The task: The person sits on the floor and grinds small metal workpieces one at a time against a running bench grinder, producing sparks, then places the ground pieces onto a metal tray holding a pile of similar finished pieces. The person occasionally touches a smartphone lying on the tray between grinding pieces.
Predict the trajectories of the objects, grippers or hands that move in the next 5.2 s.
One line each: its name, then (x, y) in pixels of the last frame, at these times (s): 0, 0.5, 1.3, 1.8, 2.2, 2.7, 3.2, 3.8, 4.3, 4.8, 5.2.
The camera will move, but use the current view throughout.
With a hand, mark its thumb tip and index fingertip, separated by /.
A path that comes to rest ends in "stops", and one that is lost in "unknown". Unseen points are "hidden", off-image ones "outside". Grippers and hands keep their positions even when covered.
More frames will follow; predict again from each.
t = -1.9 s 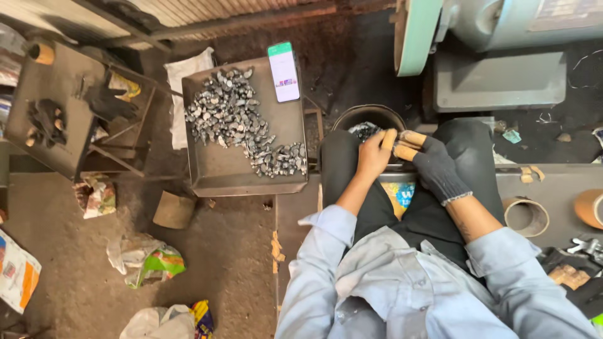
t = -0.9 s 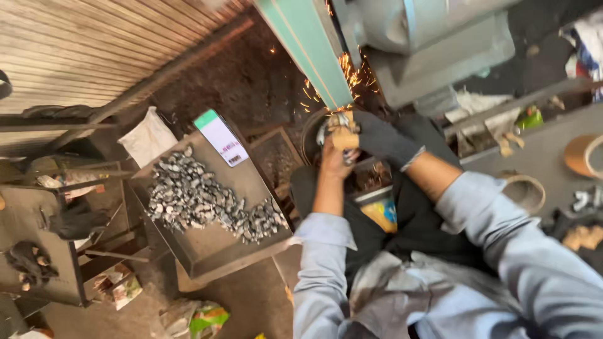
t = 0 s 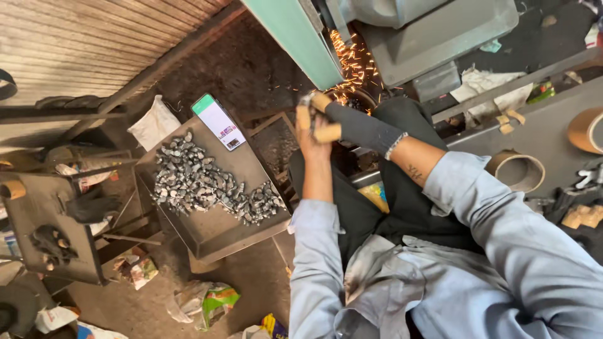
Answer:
small metal workpiece: (309, 99) (338, 81) (327, 92) hidden hidden hidden hidden hidden hidden hidden hidden
small metal workpiece: hidden hidden hidden hidden hidden hidden (362, 134) (336, 89) (351, 109) (338, 97) (322, 104)
left hand: (315, 105)/(311, 96) (355, 93)/(351, 85) (322, 101)/(323, 92) (295, 92)/(278, 95) (344, 118)/(342, 113) (364, 131)/(368, 138) (365, 146)/(364, 135) (337, 96)/(346, 89) (353, 124)/(354, 120) (342, 103)/(331, 93) (323, 112)/(321, 106)
right hand: (322, 125)/(319, 113) (344, 92)/(346, 99) (332, 97)/(322, 97) (322, 134)/(308, 119) (355, 134)/(357, 114) (368, 136)/(355, 124) (363, 134)/(359, 121) (332, 110)/(331, 103) (351, 139)/(342, 106) (343, 106)/(331, 105) (327, 127)/(317, 121)

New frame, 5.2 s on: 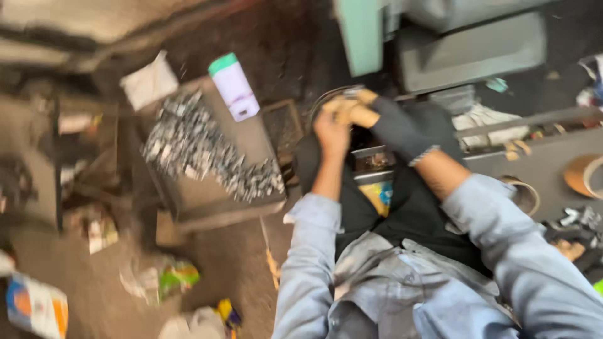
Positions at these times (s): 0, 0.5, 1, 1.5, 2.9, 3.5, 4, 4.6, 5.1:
small metal workpiece: (351, 93) (368, 81) (373, 88) (345, 84) hidden hidden hidden hidden hidden
small metal workpiece: hidden hidden hidden hidden (367, 105) (352, 84) (365, 110) (369, 84) (353, 84)
left hand: (347, 103)/(346, 96) (383, 87)/(381, 84) (369, 104)/(367, 91) (335, 74)/(333, 67) (366, 114)/(371, 112) (349, 90)/(346, 75) (376, 121)/(369, 112) (372, 101)/(367, 97) (346, 86)/(346, 77)
right hand: (354, 115)/(344, 108) (366, 83)/(366, 91) (366, 92)/(366, 91) (341, 108)/(337, 97) (362, 129)/(358, 108) (351, 97)/(344, 93) (365, 116)/(364, 115) (360, 94)/(368, 91) (359, 94)/(349, 91)

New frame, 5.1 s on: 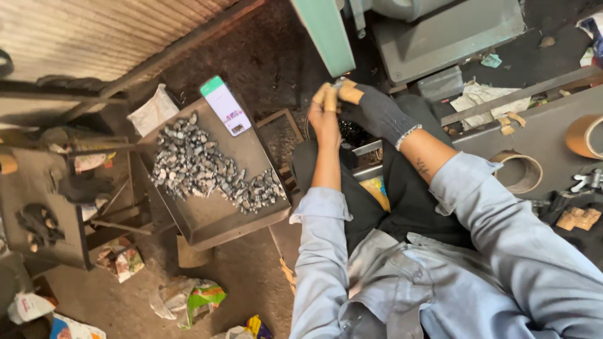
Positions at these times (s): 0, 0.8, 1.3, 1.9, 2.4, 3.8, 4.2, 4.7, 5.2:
small metal workpiece: hidden hidden (365, 120) (353, 82) (355, 108) (351, 79) (347, 87) (320, 89) hidden
left hand: (331, 87)/(330, 79) (260, 161)/(258, 151) (374, 126)/(380, 119) (340, 88)/(346, 89) (353, 116)/(350, 104) (363, 94)/(357, 91) (345, 94)/(342, 84) (317, 99)/(297, 86) (258, 144)/(238, 134)
right hand: (343, 94)/(334, 92) (329, 145)/(329, 126) (368, 121)/(359, 121) (342, 90)/(341, 94) (355, 114)/(357, 102) (349, 84)/(352, 85) (352, 87)/(343, 89) (327, 116)/(313, 101) (332, 149)/(329, 127)

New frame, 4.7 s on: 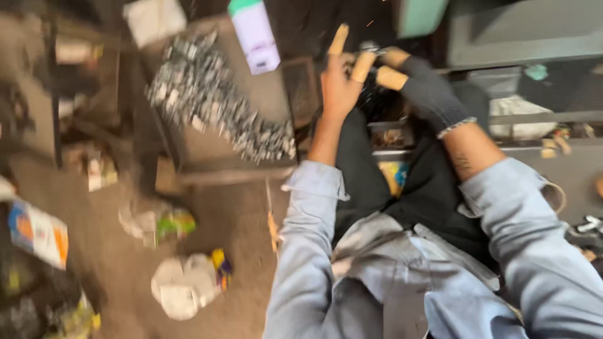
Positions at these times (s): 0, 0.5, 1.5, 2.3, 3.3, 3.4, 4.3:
small metal workpiece: hidden hidden (404, 48) (391, 43) (406, 45) (405, 44) (377, 48)
left hand: (360, 59)/(343, 37) (277, 90)/(258, 71) (391, 56)/(400, 48) (390, 47)/(389, 33) (407, 70)/(406, 61) (404, 72)/(403, 56) (353, 46)/(336, 24)
right hand: (372, 83)/(360, 60) (359, 119)/(361, 94) (390, 60)/(391, 66) (400, 59)/(387, 54) (406, 48)/(405, 49) (405, 54)/(411, 48) (389, 66)/(388, 53)

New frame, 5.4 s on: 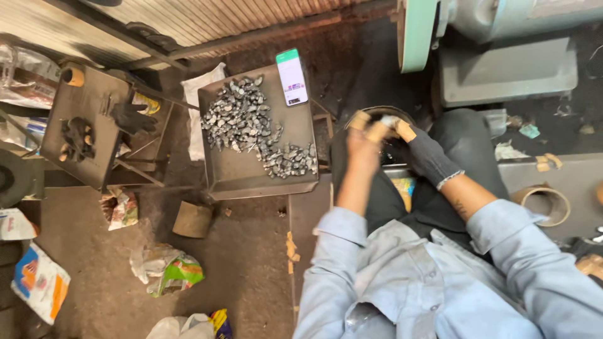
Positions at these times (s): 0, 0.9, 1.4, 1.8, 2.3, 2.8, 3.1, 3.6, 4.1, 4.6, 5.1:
small metal workpiece: (388, 121) (403, 96) (420, 107) (384, 96) (396, 96) (395, 111) (406, 89) (411, 94) (394, 87) hidden hidden
left hand: (384, 123)/(375, 113) (401, 104)/(404, 103) (418, 134)/(407, 114) (375, 94)/(376, 88) (392, 102)/(390, 93) (404, 126)/(397, 121) (413, 106)/(412, 96) (408, 109)/(405, 102) (388, 81)/(391, 77) (289, 132)/(283, 124) (416, 125)/(410, 110)
right hand: (399, 127)/(387, 127) (395, 100)/(396, 102) (417, 111)/(411, 112) (375, 111)/(377, 100) (400, 104)/(390, 99) (402, 113)/(398, 114) (409, 93)/(407, 95) (404, 93)/(413, 89) (396, 94)/(386, 91) (384, 138)/(384, 124) (414, 114)/(406, 120)

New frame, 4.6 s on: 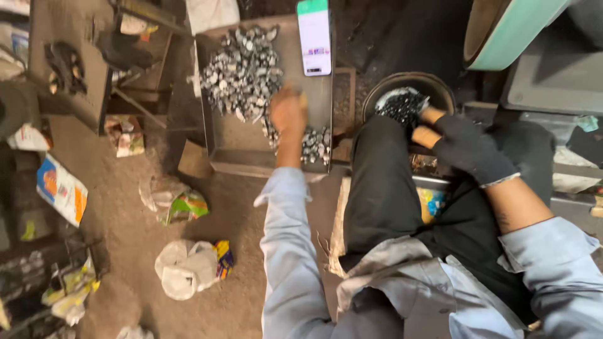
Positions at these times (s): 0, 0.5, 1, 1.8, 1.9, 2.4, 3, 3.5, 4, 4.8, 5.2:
small metal workpiece: hidden (454, 111) (470, 78) (475, 103) (468, 87) (454, 105) (472, 78) (464, 86) (439, 62) hidden hidden
left hand: (304, 97)/(299, 86) (461, 124)/(459, 99) (455, 81)/(464, 75) (468, 124)/(465, 99) (460, 100)/(457, 79) (454, 118)/(451, 108) (465, 102)/(470, 85) (451, 95)/(454, 82) (425, 58)/(428, 43) (295, 108)/(291, 88) (306, 138)/(299, 128)
right hand: (418, 136)/(421, 114) (463, 113)/(451, 115) (456, 90)/(453, 88) (476, 115)/(458, 112) (477, 98)/(461, 92) (468, 110)/(468, 98) (468, 85)/(472, 81) (473, 93)/(455, 96) (433, 102)/(427, 83) (406, 179)/(415, 162) (403, 189)/(404, 157)

